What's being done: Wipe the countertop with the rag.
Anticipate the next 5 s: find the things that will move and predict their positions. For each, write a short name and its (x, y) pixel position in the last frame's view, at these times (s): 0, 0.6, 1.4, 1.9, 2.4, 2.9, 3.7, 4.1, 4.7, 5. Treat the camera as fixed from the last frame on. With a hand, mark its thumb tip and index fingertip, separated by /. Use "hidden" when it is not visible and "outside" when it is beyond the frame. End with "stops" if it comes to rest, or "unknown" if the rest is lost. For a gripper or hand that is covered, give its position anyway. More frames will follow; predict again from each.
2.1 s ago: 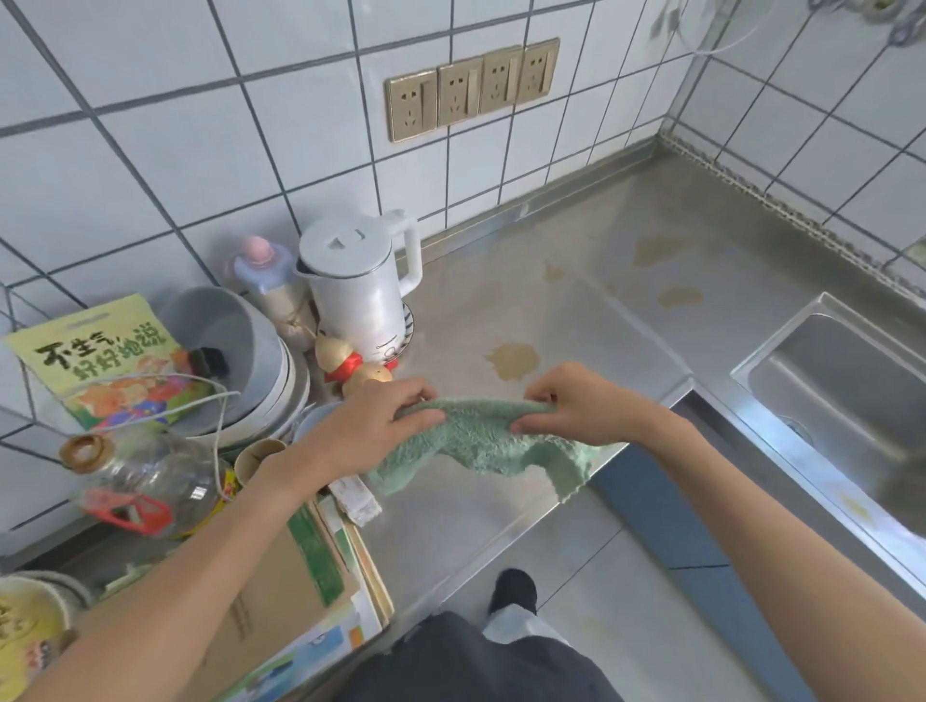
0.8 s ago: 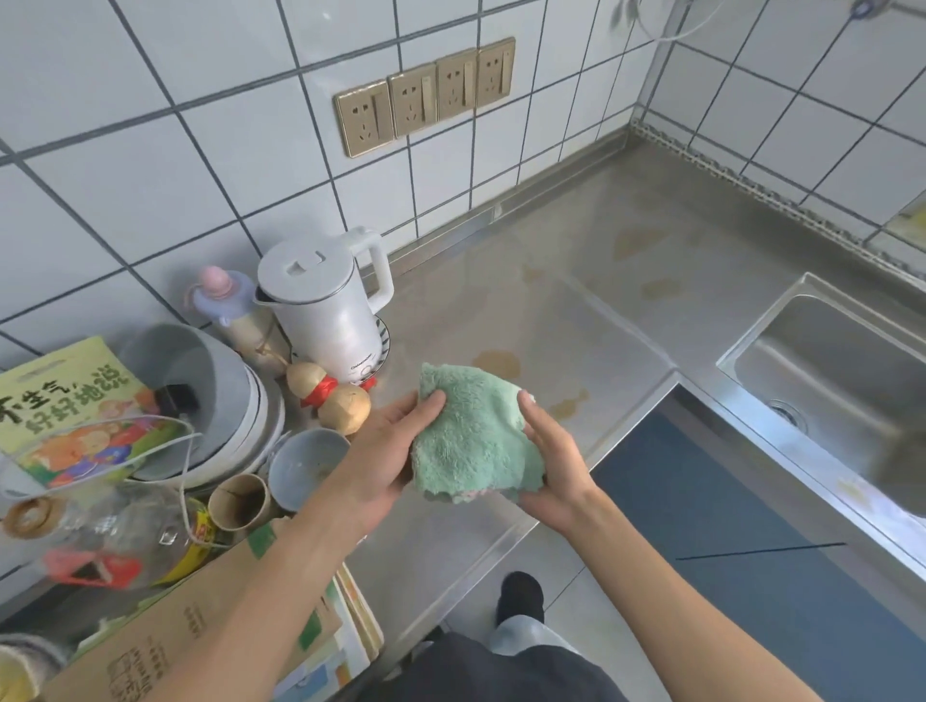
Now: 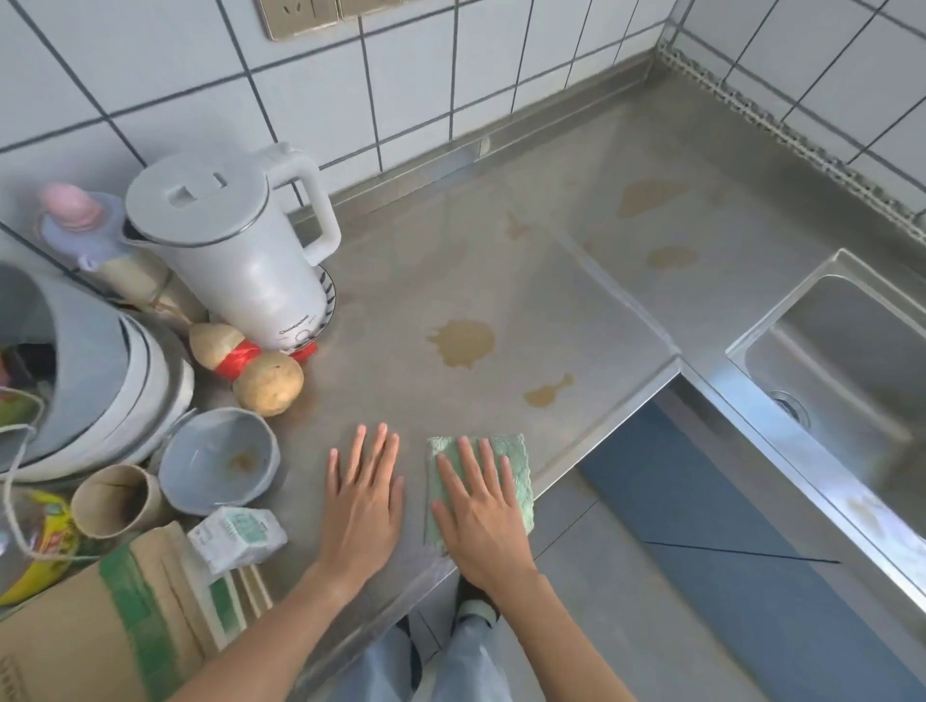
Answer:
green rag: (480, 483) (502, 466) (570, 402) (608, 373) (554, 405) (504, 428) (520, 398) (486, 307) (522, 315) (422, 318)
left hand: (396, 479)/(389, 438) (395, 476)/(390, 437) (386, 388)/(355, 363) (382, 386)/(351, 362) (383, 386)/(351, 363) (385, 385)/(352, 360) (382, 387)/(352, 362) (382, 381)/(353, 363) (403, 376)/(355, 359) (399, 374)/(338, 352)
right hand: (440, 498)/(444, 455) (467, 478)/(466, 438) (537, 389)/(553, 365) (574, 371)/(585, 344) (536, 431)/(521, 393) (471, 445)/(470, 407) (500, 420)/(491, 386) (453, 306)/(459, 281) (489, 315)/(500, 289) (389, 340)/(385, 311)

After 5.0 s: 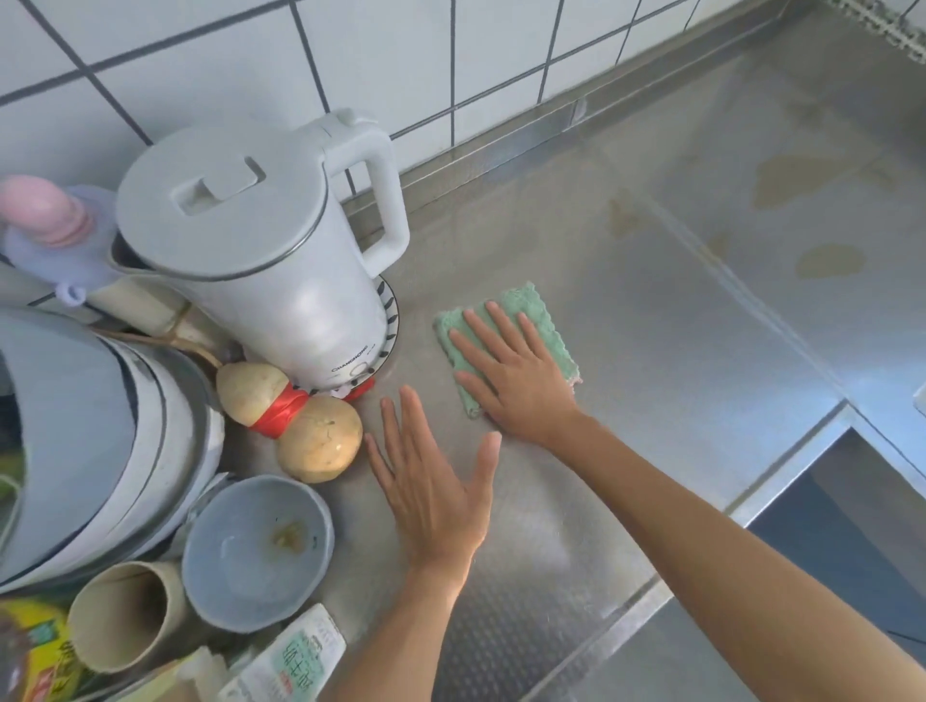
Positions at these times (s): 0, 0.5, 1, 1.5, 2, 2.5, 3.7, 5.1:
green rag: (506, 346) (607, 321) (474, 304) (587, 276) (610, 320) (588, 196) (654, 361) (709, 284)
left hand: (485, 429)/(403, 392) (469, 429)/(424, 402) (444, 428)/(422, 398) (484, 348)/(473, 331) (494, 339)/(464, 318) (495, 338)/(464, 319) (504, 339)/(470, 322) (635, 280)/(611, 247)
right hand: (465, 374)/(458, 334) (568, 332)/(566, 295) (443, 334)/(425, 302) (555, 290)/(543, 250) (586, 347)/(560, 316) (554, 196)/(550, 168) (626, 394)/(602, 354) (671, 290)/(666, 260)

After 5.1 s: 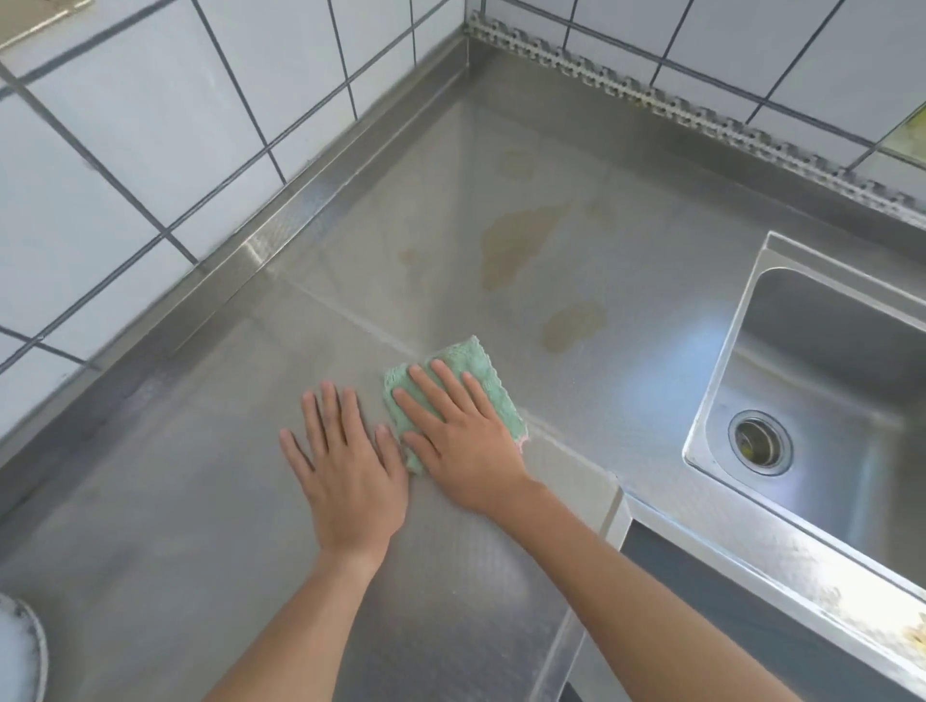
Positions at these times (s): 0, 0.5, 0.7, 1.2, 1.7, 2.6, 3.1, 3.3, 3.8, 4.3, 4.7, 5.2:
green rag: (454, 404) (493, 400) (523, 477) (596, 366) (678, 314) (581, 301) (554, 348) (483, 274) (455, 300) (376, 232) (510, 269) (552, 351)
left hand: (373, 431)/(339, 397) (379, 431)/(342, 397) (378, 430)/(341, 400) (446, 378)/(391, 360) (445, 380)/(390, 363) (446, 376)/(393, 362) (358, 354)/(317, 338) (357, 354)/(316, 337) (357, 360)/(316, 338) (356, 360)/(317, 336) (357, 357)/(316, 336) (360, 356)/(328, 338)
right hand: (412, 431)/(404, 391) (446, 410)/(450, 366) (481, 506)/(473, 453) (551, 366)/(554, 328) (642, 322)/(638, 293) (542, 308)/(539, 276) (524, 378)/(505, 342) (442, 282)/(443, 252) (435, 331)/(411, 308) (339, 250)/(329, 222) (479, 291)/(466, 259) (526, 383)/(503, 350)

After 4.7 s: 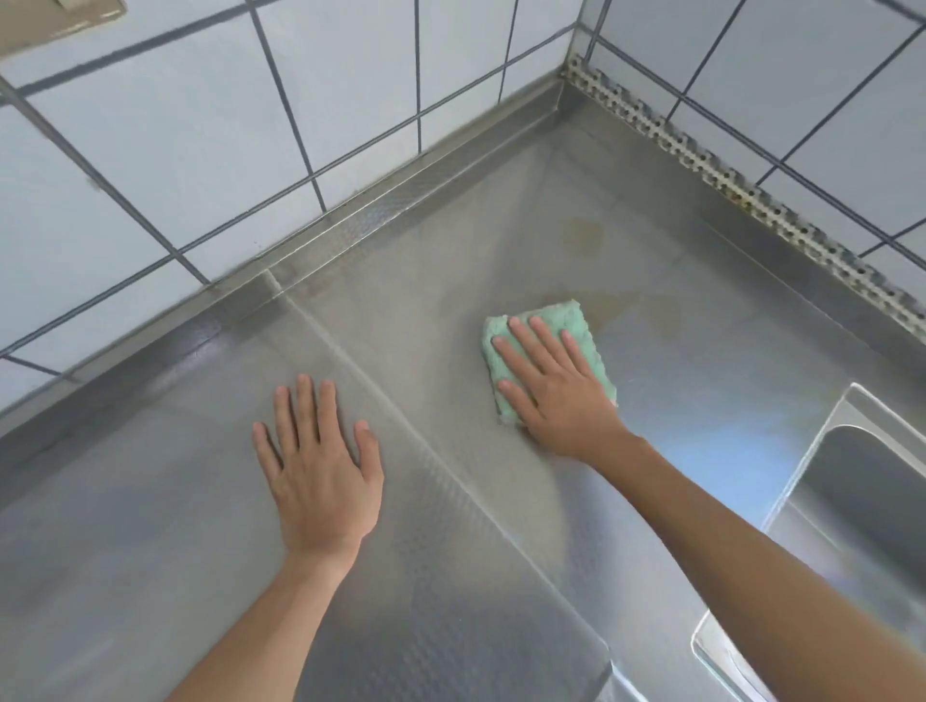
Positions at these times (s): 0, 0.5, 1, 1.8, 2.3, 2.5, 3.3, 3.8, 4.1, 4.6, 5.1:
green rag: (547, 363) (570, 474) (567, 399) (670, 304) (691, 306) (585, 311) (564, 252) (655, 232) (577, 158) (481, 254) (730, 283)
left hand: (353, 426)/(316, 388) (358, 423)/(328, 393) (475, 384)/(467, 336) (502, 349)/(468, 316) (502, 349)/(468, 314) (502, 349)/(469, 313) (498, 350)/(468, 316) (498, 350)/(467, 316) (500, 351)/(470, 317) stops
right hand: (506, 381)/(501, 338) (532, 508)/(516, 456) (523, 415)/(520, 371) (630, 304)/(629, 273) (654, 299)/(658, 270) (546, 324)/(542, 287) (526, 256)/(524, 226) (621, 233)/(616, 208) (544, 148)/(554, 127) (451, 272)/(429, 246) (689, 283)/(694, 254)

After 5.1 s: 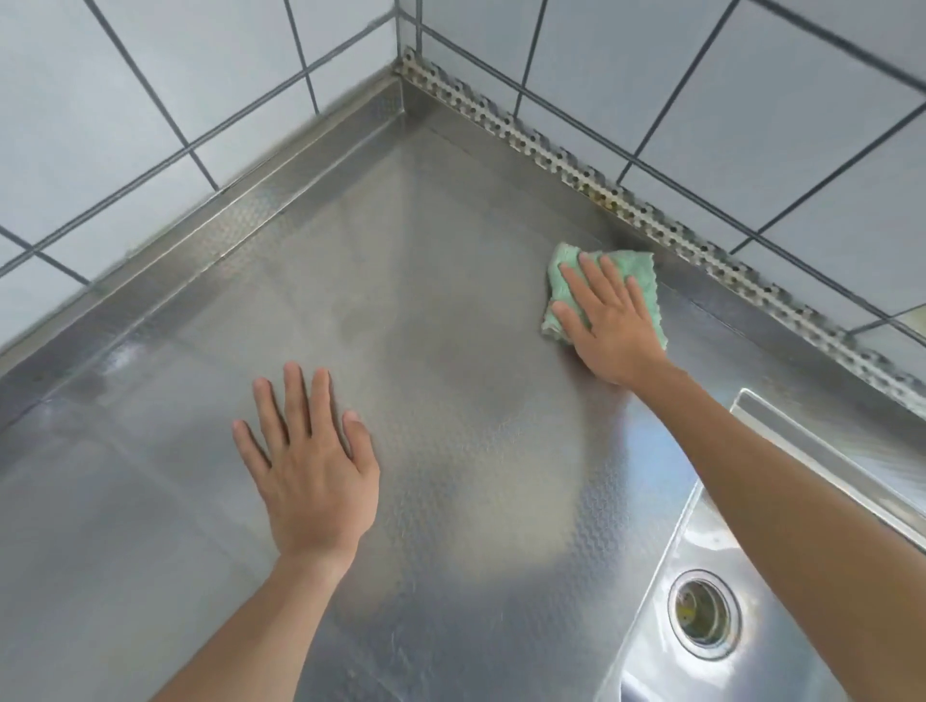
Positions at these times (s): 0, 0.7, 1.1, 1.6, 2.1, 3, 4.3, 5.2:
green rag: (603, 297) (534, 436) (668, 352) (557, 609) (498, 467) outside outside outside
left hand: (341, 418)/(313, 380) (342, 421)/(312, 382) (344, 421)/(312, 381) (343, 528)/(340, 482) (331, 637)/(321, 565) outside outside outside
right hand: (559, 304)/(566, 267) (494, 466)/(479, 418) (618, 337)/(637, 304) (516, 656)/(497, 581) (442, 486)/(445, 430) outside outside outside

